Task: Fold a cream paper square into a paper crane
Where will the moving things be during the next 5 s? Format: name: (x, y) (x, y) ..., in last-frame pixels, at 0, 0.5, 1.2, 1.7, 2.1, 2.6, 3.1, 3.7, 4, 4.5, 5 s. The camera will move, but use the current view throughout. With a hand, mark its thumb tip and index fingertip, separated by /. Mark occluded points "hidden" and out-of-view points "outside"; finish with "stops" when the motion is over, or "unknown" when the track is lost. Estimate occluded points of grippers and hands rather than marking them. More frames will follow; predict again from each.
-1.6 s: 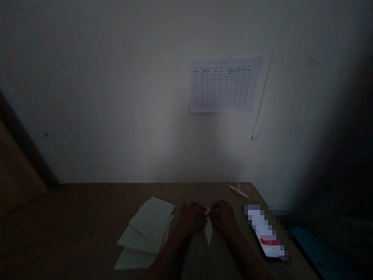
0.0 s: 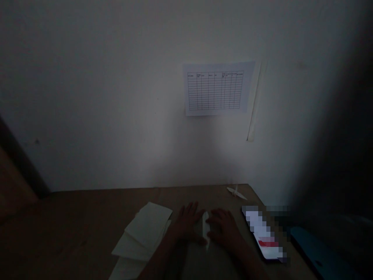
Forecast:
right hand: (211, 235)/(207, 222) (212, 218)/(206, 211) (211, 225)/(209, 223) (212, 223)/(206, 212) (211, 226)/(207, 212) (210, 236)/(209, 214) (210, 240)/(208, 220) (214, 227)/(206, 224) (213, 226)/(206, 226) (212, 224)/(206, 223) (213, 224)/(207, 221)

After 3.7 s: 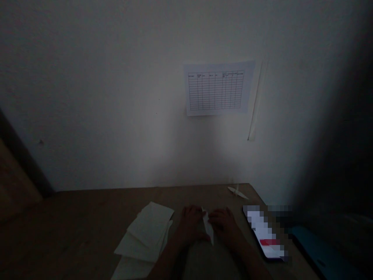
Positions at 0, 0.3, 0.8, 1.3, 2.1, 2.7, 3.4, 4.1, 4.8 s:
left hand: (210, 243)/(207, 213) (208, 243)/(206, 215) (208, 238)/(205, 222) (206, 229)/(205, 223) (204, 227)/(205, 224) (204, 226)/(205, 222) (204, 220)/(203, 219) stops
right hand: (215, 226)/(207, 223) (214, 226)/(207, 225) (213, 223)/(207, 223) (214, 223)/(208, 221) (214, 224)/(209, 222) (213, 223)/(208, 224) (212, 221)/(210, 221) stops

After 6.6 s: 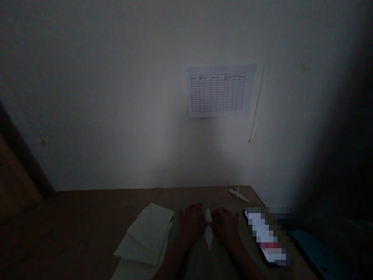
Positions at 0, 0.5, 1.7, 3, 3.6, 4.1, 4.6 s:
left hand: (205, 222)/(205, 221) (204, 223)/(205, 218) (203, 225)/(204, 217) (202, 223)/(205, 220) (201, 225)/(205, 213) (200, 225)/(202, 209) (203, 223)/(204, 219)

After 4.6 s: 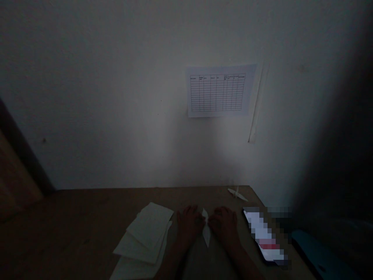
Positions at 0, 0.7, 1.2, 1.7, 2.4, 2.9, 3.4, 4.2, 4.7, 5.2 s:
partly folded cream paper crane: (206, 228) (206, 228) (207, 227) (206, 228) (207, 227) (211, 219) (213, 214) (209, 222) (209, 222) (206, 216)
left hand: (202, 222)/(203, 218) (204, 223)/(203, 210) (202, 222)/(202, 217) (200, 224)/(201, 216) (201, 224)/(201, 212) (200, 220)/(202, 208) (198, 219)/(200, 211) (203, 226)/(207, 216) (204, 226)/(205, 217) unknown
right hand: (211, 222)/(209, 220) (210, 224)/(206, 210) (210, 221)/(207, 219) (210, 223)/(207, 214) (211, 224)/(207, 212) (214, 217)/(211, 209) (218, 219)/(214, 219) (217, 223)/(209, 220) stops

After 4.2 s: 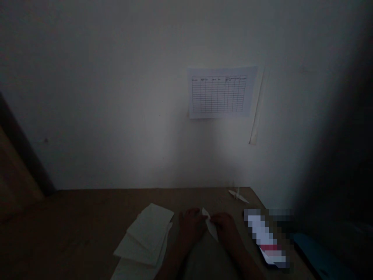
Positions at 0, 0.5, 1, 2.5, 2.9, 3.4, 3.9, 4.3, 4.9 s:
right hand: (218, 225)/(209, 222) (218, 225)/(210, 222) (217, 225)/(211, 223) (215, 223)/(211, 214) (215, 222)/(211, 215) (215, 222)/(211, 215) (214, 222)/(211, 221) (213, 223)/(210, 221) (214, 223)/(209, 215)

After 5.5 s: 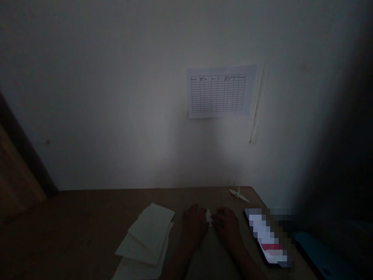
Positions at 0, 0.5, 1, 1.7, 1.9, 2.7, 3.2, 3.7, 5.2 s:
partly folded cream paper crane: (209, 218) (209, 218) (209, 218) (209, 218) (209, 217) (209, 219) (209, 217) (209, 216) (214, 210)
left hand: (206, 223)/(205, 211) (206, 223)/(206, 219) (206, 224)/(207, 214) (206, 223)/(206, 209) (205, 224)/(204, 210) (205, 223)/(206, 214) (205, 223)/(205, 210) (204, 223)/(204, 211) (206, 221)/(207, 208)
right hand: (216, 221)/(211, 217) (216, 221)/(211, 217) (216, 222)/(210, 214) (216, 222)/(209, 210) (216, 221)/(213, 214) (216, 222)/(209, 213) (217, 221)/(211, 212) (214, 223)/(211, 216) (220, 216)/(218, 213)

